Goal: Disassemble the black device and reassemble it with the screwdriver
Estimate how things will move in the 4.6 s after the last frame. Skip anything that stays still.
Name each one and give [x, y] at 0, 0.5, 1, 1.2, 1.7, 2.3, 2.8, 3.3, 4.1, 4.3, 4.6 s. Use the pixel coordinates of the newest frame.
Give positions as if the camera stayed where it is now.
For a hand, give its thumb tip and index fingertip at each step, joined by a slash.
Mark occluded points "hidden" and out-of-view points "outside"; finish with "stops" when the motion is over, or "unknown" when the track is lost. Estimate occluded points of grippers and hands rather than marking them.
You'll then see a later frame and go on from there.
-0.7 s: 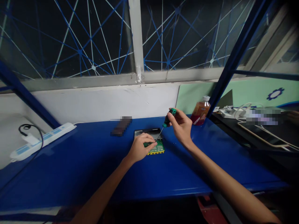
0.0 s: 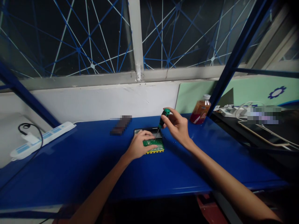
left hand: [157, 146]/[156, 139] [158, 156]/[157, 141] stops
right hand: [163, 118]/[163, 110] [162, 120]/[162, 113] [161, 122]/[161, 114] [160, 123]/[160, 115] [158, 123]/[155, 112] [158, 124]/[155, 113] [158, 125]/[156, 114] [160, 125]/[157, 114] stops

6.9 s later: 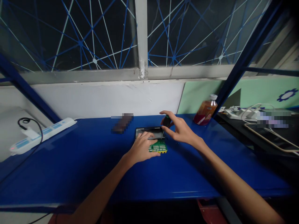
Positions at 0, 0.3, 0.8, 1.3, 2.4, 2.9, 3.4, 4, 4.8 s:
green and black screwdriver: [165, 124] [165, 124] [166, 123] [166, 123] [164, 123] [167, 123] [168, 123] [167, 123] [182, 122]
right hand: [163, 127]/[160, 114] [161, 128]/[160, 115] [164, 126]/[161, 113] [162, 126]/[162, 113] [161, 125]/[160, 118] [166, 127]/[162, 117] [166, 128]/[162, 117] [164, 128]/[162, 118] [181, 123]/[179, 116]

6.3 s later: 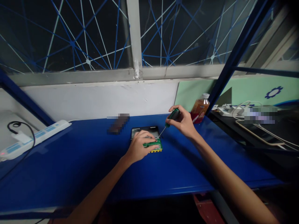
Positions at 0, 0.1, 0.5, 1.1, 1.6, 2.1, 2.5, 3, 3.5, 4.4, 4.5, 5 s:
green and black screwdriver: [169, 121] [168, 122] [168, 122] [169, 122] [169, 122] [154, 125] [151, 128] stops
left hand: [159, 146]/[158, 142] [158, 145]/[157, 143] [158, 145]/[155, 145] [157, 143]/[154, 145] [157, 142]/[156, 143] [152, 143]/[153, 143] [150, 144]/[152, 147] [151, 143]/[152, 145] [151, 143]/[150, 145] [152, 143]/[152, 145] stops
right hand: [167, 121]/[170, 112] [165, 122]/[168, 113] [166, 122]/[169, 113] [166, 122]/[170, 113] [165, 124]/[168, 114] [151, 131]/[151, 114] [149, 133]/[147, 118] [148, 135]/[142, 118] [145, 135]/[142, 120] [148, 135]/[142, 120] stops

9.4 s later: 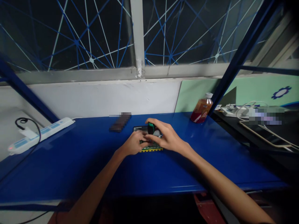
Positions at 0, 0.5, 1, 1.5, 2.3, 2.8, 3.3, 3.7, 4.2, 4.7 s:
green and black screwdriver: [150, 129] [152, 129] [152, 130] [181, 112] [177, 119] [174, 120] [169, 123] [168, 124] [173, 119] [173, 119]
left hand: [153, 143]/[152, 146] [153, 143]/[154, 145] [153, 143]/[153, 145] [155, 150]/[156, 140] [154, 152]/[156, 144] [159, 148]/[160, 141] [159, 146]/[159, 148] [159, 147]/[160, 150] [159, 142]/[160, 145] [158, 141]/[160, 144]
right hand: [150, 136]/[145, 123] [150, 135]/[145, 124] [148, 137]/[148, 122] [176, 116]/[177, 104] [175, 123]/[173, 113] [172, 119]/[173, 107] [166, 124]/[168, 111] [166, 126]/[167, 113] [171, 119]/[174, 107] [171, 119]/[175, 106]

